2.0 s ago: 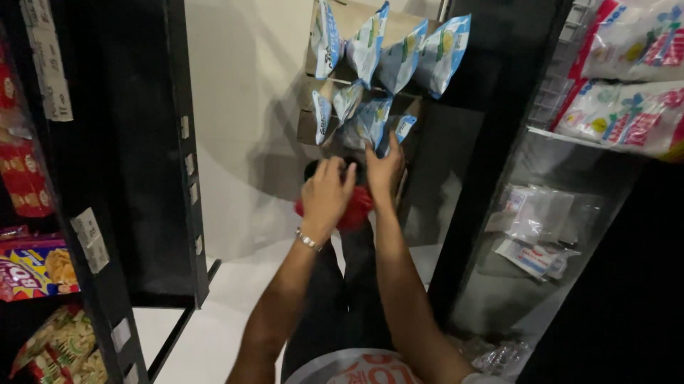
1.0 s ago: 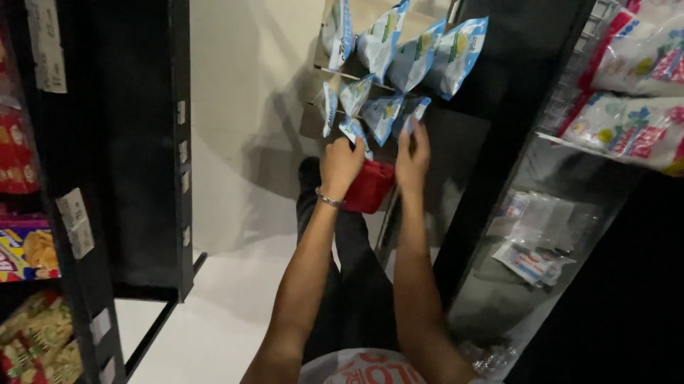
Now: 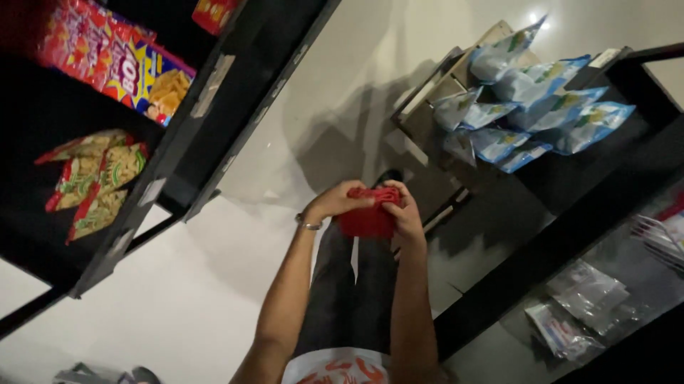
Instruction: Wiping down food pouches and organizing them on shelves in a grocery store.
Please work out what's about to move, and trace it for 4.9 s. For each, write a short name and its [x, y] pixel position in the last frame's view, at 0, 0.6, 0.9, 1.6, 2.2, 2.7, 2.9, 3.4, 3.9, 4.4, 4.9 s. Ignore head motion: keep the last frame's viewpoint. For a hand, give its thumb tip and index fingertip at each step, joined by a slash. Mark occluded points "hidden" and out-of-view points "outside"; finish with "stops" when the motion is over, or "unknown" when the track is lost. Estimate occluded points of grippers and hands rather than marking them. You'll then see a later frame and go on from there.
red folded cloth: [369, 211] [381, 182] [406, 181] [261, 193] outside [167, 377] outside outside outside outside outside
blue and white Coco Mama pouch: [460, 146] [460, 146] [426, 109] [321, 143] outside outside outside outside outside outside outside
left hand: [371, 196]/[363, 198] [381, 156]/[375, 148] [437, 117]/[412, 113] [327, 171]/[328, 160] [246, 267]/[247, 250] [179, 358]/[172, 335] [144, 346]/[145, 336] [171, 372]/[157, 321] [166, 361]/[175, 316] outside [100, 359]/[74, 353]
right hand: [383, 202]/[385, 185] [397, 186]/[395, 174] [416, 185]/[406, 177] [323, 196]/[332, 155] [232, 287]/[210, 259] [262, 219]/[240, 236] [232, 275]/[200, 301] [185, 321]/[161, 288] [174, 364]/[136, 332] outside [171, 311]/[146, 294]

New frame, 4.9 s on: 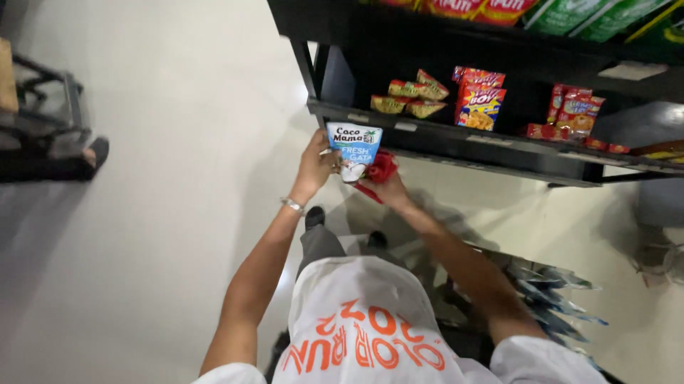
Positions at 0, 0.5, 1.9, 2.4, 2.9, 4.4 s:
red folded cloth: [378, 171] [351, 127] [416, 107] [424, 101] [376, 106] [466, 236]
blue and white Coco Mama pouch: [353, 150] [348, 116] [337, 95] stops
bunch of gold and red snack packets: [411, 96] [411, 96] [412, 84] [406, 99] [405, 145] [405, 145]
left hand: [339, 152]/[335, 133] [330, 112]/[327, 101] [394, 102]/[398, 98] [407, 98]/[408, 96] [332, 99]/[316, 73] [479, 223]/[482, 203]
right hand: [359, 180]/[366, 157] [354, 139]/[347, 124] [427, 111]/[432, 96] [438, 109]/[442, 100] [383, 108]/[387, 97] [461, 236]/[463, 228]

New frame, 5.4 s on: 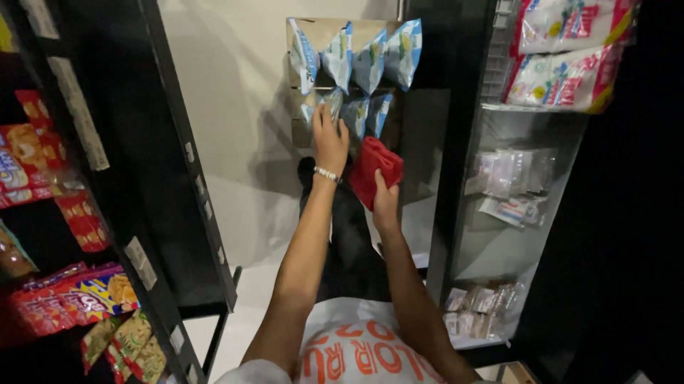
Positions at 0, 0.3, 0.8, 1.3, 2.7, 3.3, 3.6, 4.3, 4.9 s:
red folded cloth: [375, 171] [400, 168] [252, 182] [217, 249] outside outside outside outside outside
blue and white Coco Mama pouch: [332, 105] [342, 101] [241, 179] [205, 307] outside outside outside outside outside
left hand: [341, 121]/[327, 103] [346, 104]/[339, 91] [259, 194]/[264, 187] [201, 316]/[194, 306] outside outside outside outside outside
right hand: [380, 171]/[380, 160] [406, 171]/[413, 160] [255, 207]/[232, 179] [209, 253]/[210, 246] outside outside outside outside outside

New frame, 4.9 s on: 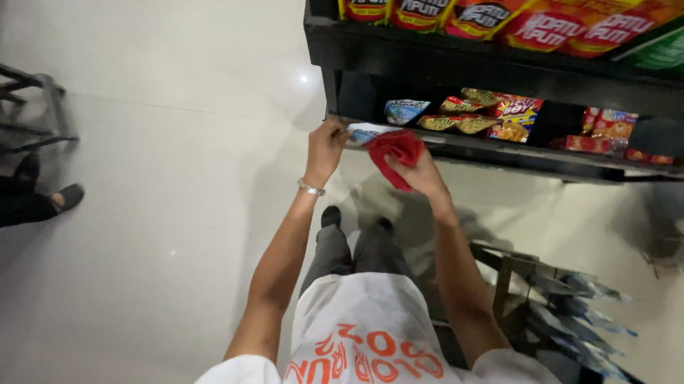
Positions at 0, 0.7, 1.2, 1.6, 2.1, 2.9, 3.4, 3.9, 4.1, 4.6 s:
red folded cloth: [394, 155] [385, 126] [405, 124] [401, 114] [401, 111] stops
blue and white Coco Mama pouch: [366, 134] [374, 90] [372, 91] [374, 93] [373, 104] stops
left hand: [349, 131]/[343, 130] [351, 107]/[364, 88] [353, 99]/[355, 98] [363, 88]/[369, 91] [358, 95]/[358, 98] [360, 90]/[365, 92] [362, 95]/[363, 98] [356, 92]/[359, 94] [360, 95]/[365, 96] [362, 93]/[363, 96]
right hand: [387, 160]/[391, 141] [379, 126]/[382, 116] [396, 132]/[417, 91] [393, 120]/[406, 97] [395, 117]/[402, 98] [389, 114]/[399, 96] [392, 116]/[401, 105] stops

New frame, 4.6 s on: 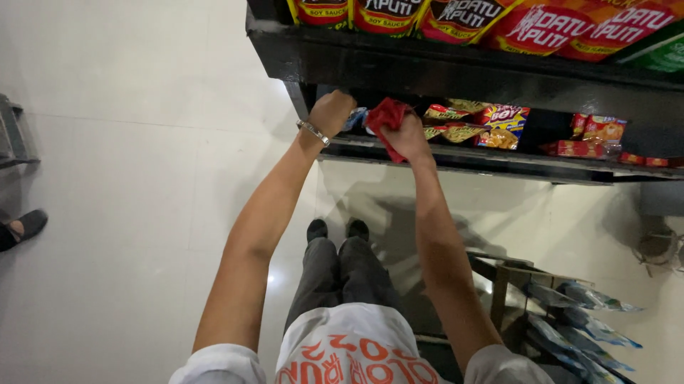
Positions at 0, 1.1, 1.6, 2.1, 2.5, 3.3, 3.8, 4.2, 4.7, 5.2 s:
red folded cloth: [387, 122] [485, 252] [527, 332] [514, 342] [489, 328] [530, 294] [310, 240] [177, 326] outside outside
blue and white Coco Mama pouch: [356, 118] [254, 116] stops
blue and white Coco Mama pouch: hidden hidden [588, 316] [573, 306] [572, 302] [542, 293] [271, 343] outside outside outside
left hand: [347, 108]/[348, 111] [481, 262]/[488, 228] [529, 303]/[540, 281] [548, 302]/[557, 289] [547, 291]/[555, 283] [513, 241]/[502, 235] [219, 299]/[215, 302] outside outside outside
right hand: [382, 128]/[393, 114] [479, 255]/[463, 235] [553, 354]/[524, 334] [532, 367]/[523, 339] [506, 351]/[493, 325] [560, 288]/[523, 253] [307, 259]/[273, 254] [166, 327]/[138, 337] [29, 347]/[22, 334] outside

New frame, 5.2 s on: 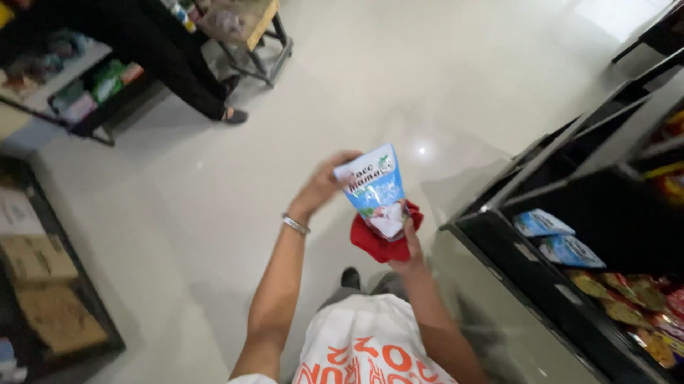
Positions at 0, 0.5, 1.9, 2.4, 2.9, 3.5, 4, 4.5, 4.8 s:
red folded cloth: [385, 237] [407, 155] [563, 181] [613, 216] [609, 229] [634, 228] [627, 235] [640, 238] [641, 238]
blue and white Coco Mama pouch: [377, 192] [411, 72] [657, 141] outside outside outside outside outside outside
left hand: [351, 172]/[358, 163] [413, 86]/[416, 81] [606, 152]/[610, 154] [664, 218]/outside [661, 260]/[667, 259] [651, 266]/[659, 270] [674, 273]/outside outside outside
right hand: [413, 220]/[398, 203] [432, 143]/[415, 135] [579, 189]/[580, 191] [620, 225]/[620, 233] [616, 235]/[612, 245] [640, 233]/[637, 248] [634, 241]/[628, 256] [647, 244]/[639, 259] [649, 245]/[641, 260]

